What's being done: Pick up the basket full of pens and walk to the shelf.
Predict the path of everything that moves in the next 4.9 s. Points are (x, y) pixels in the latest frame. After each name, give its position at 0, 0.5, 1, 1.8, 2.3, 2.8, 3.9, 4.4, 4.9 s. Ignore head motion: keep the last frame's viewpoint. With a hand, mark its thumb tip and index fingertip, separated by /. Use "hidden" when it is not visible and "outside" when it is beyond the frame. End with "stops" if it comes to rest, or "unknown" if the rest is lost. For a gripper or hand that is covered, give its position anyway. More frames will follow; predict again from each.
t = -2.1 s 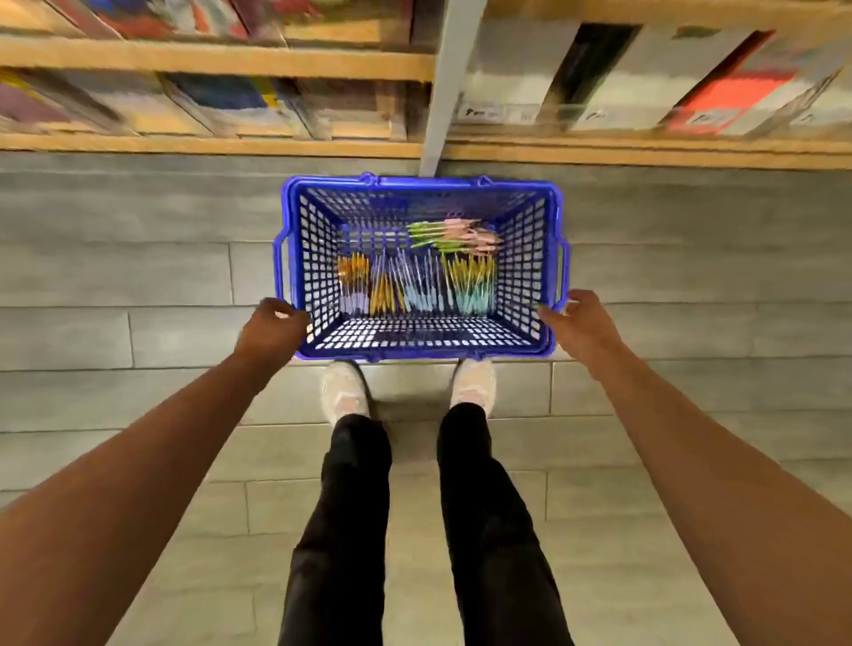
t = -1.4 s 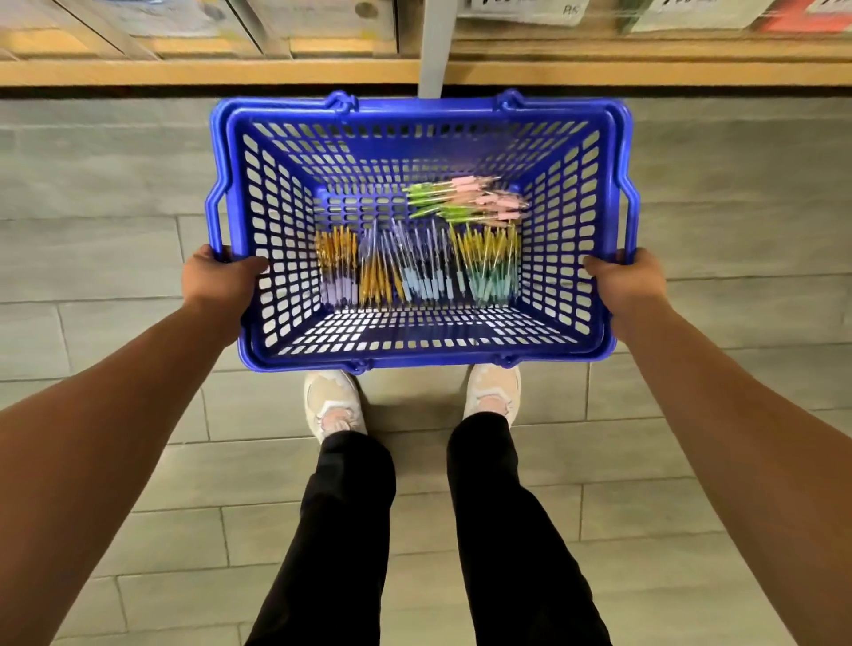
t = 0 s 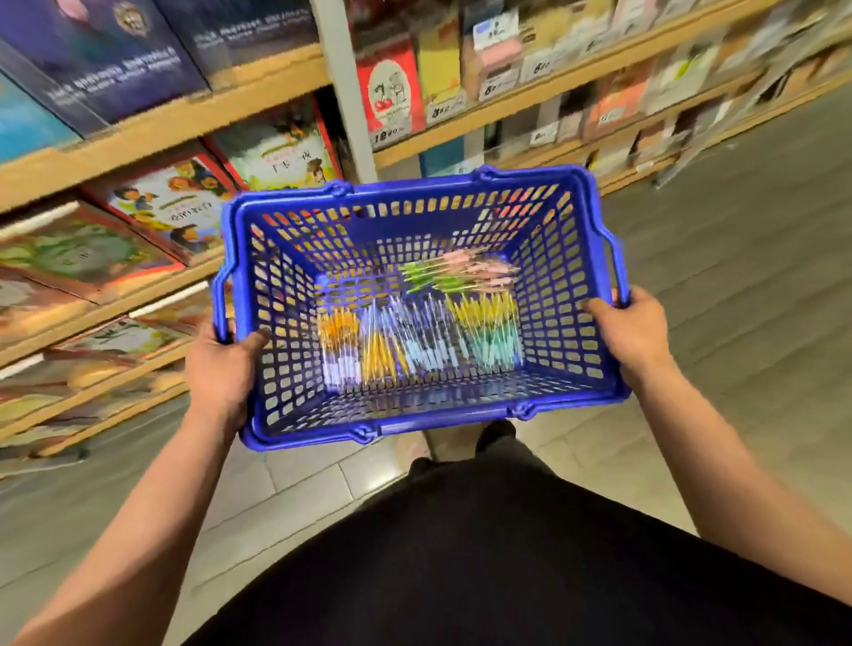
blue plastic shopping basket: (421, 306) (679, 316) outside outside outside outside outside outside outside
left hand: (275, 329)/(267, 322) (526, 252)/(531, 234) (811, 207)/(810, 187) outside outside outside outside outside outside
right hand: (592, 303)/(604, 300) outside outside outside outside outside outside outside outside

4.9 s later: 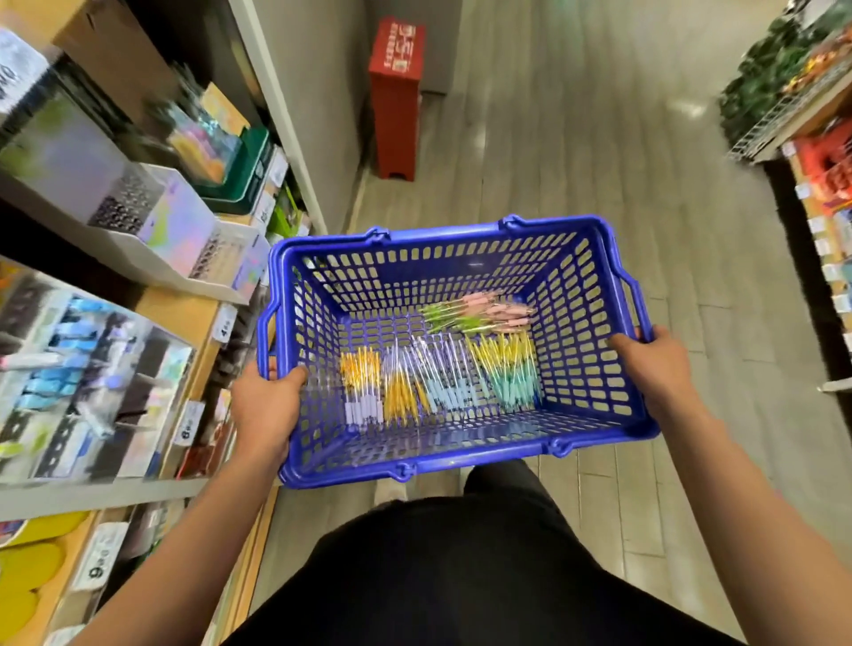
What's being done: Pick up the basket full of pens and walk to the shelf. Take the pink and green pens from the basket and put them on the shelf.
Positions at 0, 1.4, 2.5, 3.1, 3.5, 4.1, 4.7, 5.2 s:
blue plastic shopping basket: (453, 350) (368, 290) (370, 361) (360, 362) (366, 364) stops
left hand: (305, 369)/(291, 368) (345, 404)/(338, 416) (362, 427)/(362, 434) (351, 423)/(354, 433) (359, 426)/(363, 437) (357, 402)/(351, 406) (372, 367)/(377, 365) (364, 372)/(369, 371)
right hand: (608, 334)/(627, 336) (411, 183)/(412, 179) (388, 297)/(388, 288) (378, 306)/(379, 298) (381, 306)/(382, 301) (371, 309)/(367, 307) (387, 347)/(383, 350) (353, 349)/(347, 351)

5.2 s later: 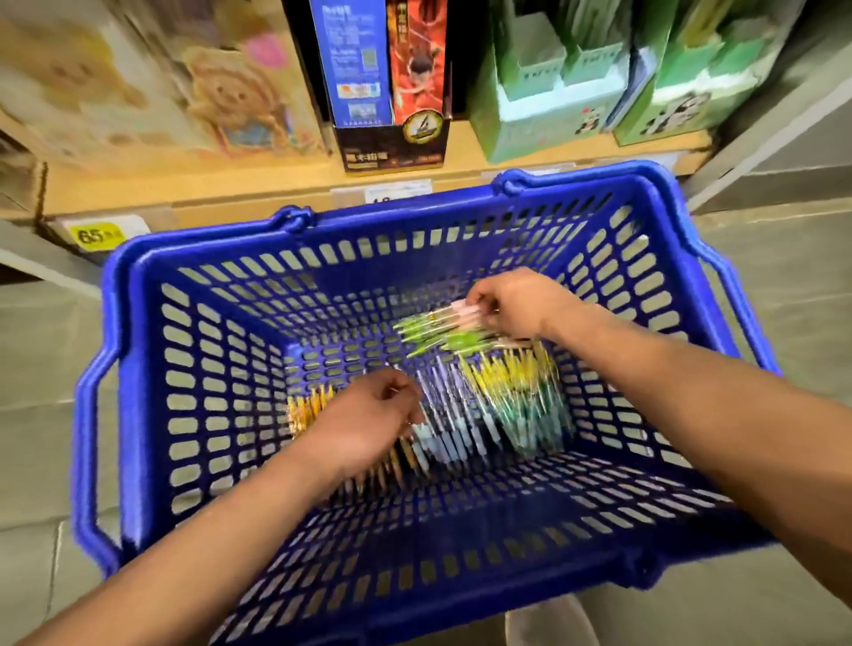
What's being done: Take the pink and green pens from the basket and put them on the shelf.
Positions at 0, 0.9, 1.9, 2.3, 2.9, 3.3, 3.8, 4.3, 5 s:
bunch of pink and green pens: (455, 329) (455, 329) (455, 329) (351, 348) (355, 363) (276, 368) (308, 414) (310, 407) (300, 383)
left hand: (414, 383)/(423, 397) (416, 371)/(399, 340) (330, 369)/(344, 369) (358, 370)/(372, 367) (352, 369)/(370, 383) (266, 350)/(279, 344) (309, 385)/(319, 392) (301, 372)/(316, 384) (282, 366)/(312, 368)
right hand: (484, 319)/(473, 306) (414, 351)/(411, 339) (444, 329)/(445, 322) (377, 345)/(369, 353) (376, 317)/(375, 330) (367, 404)/(373, 390) (465, 327)/(434, 311) (461, 327)/(435, 309) (303, 397)/(308, 385)

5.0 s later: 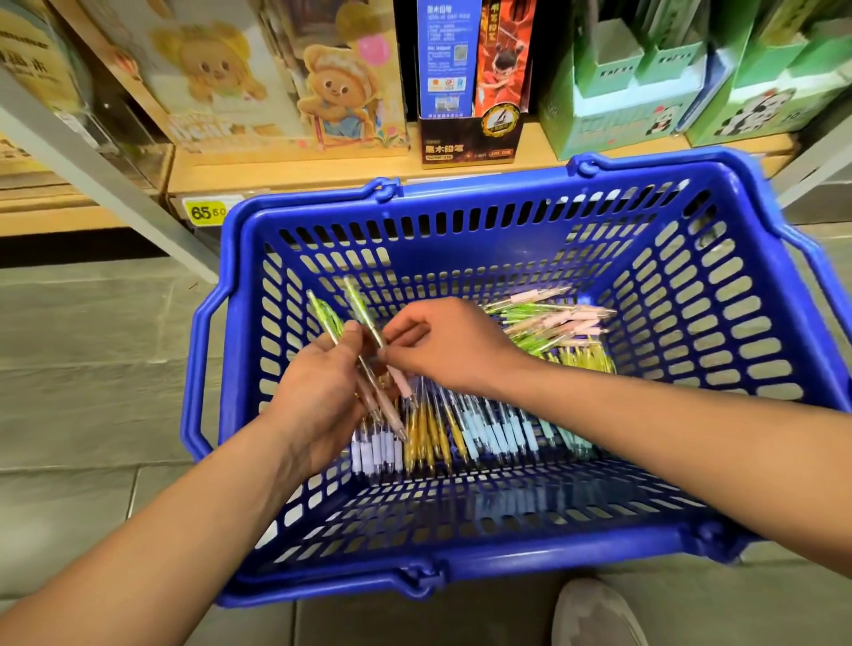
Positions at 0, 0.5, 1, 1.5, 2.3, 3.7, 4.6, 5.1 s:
bunch of pink and green pens: (357, 366) (355, 383) (339, 380) (340, 365) (339, 373) (345, 377) (353, 380) (358, 378)
left hand: (358, 324)/(383, 332) (363, 336)/(369, 347) (366, 333)/(369, 343) (358, 327)/(369, 337) (361, 336)/(372, 347) (372, 334)/(374, 348) (376, 340)/(392, 354) (394, 349)/(392, 362)
right hand: (376, 354)/(380, 344) (484, 328)/(476, 326) (473, 321)/(474, 322) (391, 372)/(389, 375) (420, 342)/(418, 339) (513, 319)/(511, 314) (366, 361)/(370, 316) (549, 346)/(532, 343)

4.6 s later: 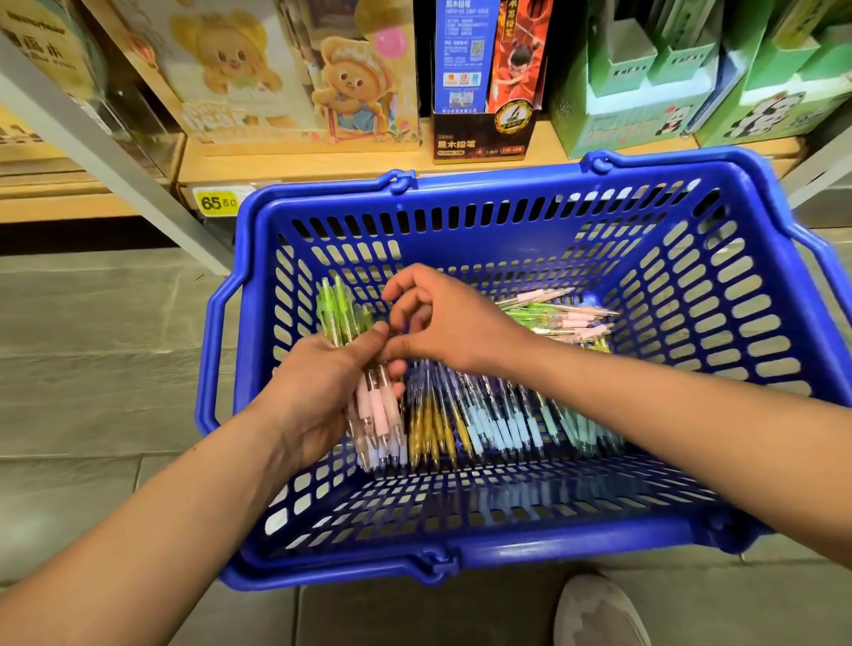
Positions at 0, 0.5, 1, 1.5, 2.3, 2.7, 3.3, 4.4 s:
left hand: (388, 331)/(402, 346) (406, 340)/(402, 355) (379, 321)/(387, 337) (392, 339)/(395, 357) (398, 346)/(396, 363) (397, 346)/(398, 363) (399, 349)/(399, 368) (383, 349)/(370, 348)
right hand: (377, 352)/(382, 307) (555, 343)/(538, 340) (435, 323)/(425, 325) (390, 363)/(380, 344) (561, 325)/(553, 324) (571, 320)/(554, 320) (556, 324)/(542, 326) (444, 330)/(434, 328)

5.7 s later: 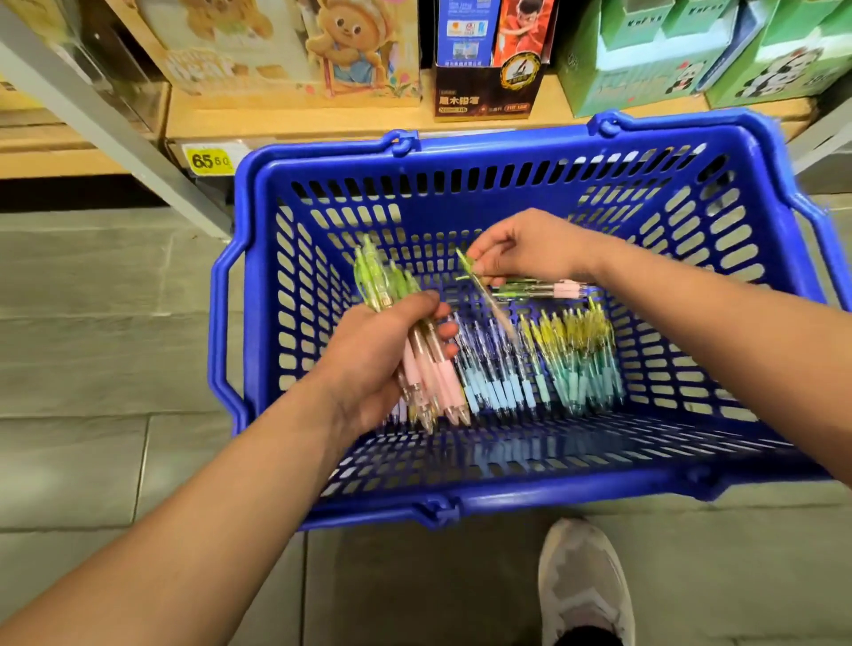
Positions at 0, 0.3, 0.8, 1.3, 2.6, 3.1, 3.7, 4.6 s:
bunch of pink and green pens: (410, 333) (439, 358) hidden hidden hidden hidden hidden hidden
left hand: (445, 308)/(451, 317) (477, 302)/(510, 311) unknown
right hand: (477, 275)/(470, 268) (499, 288)/(485, 275) unknown

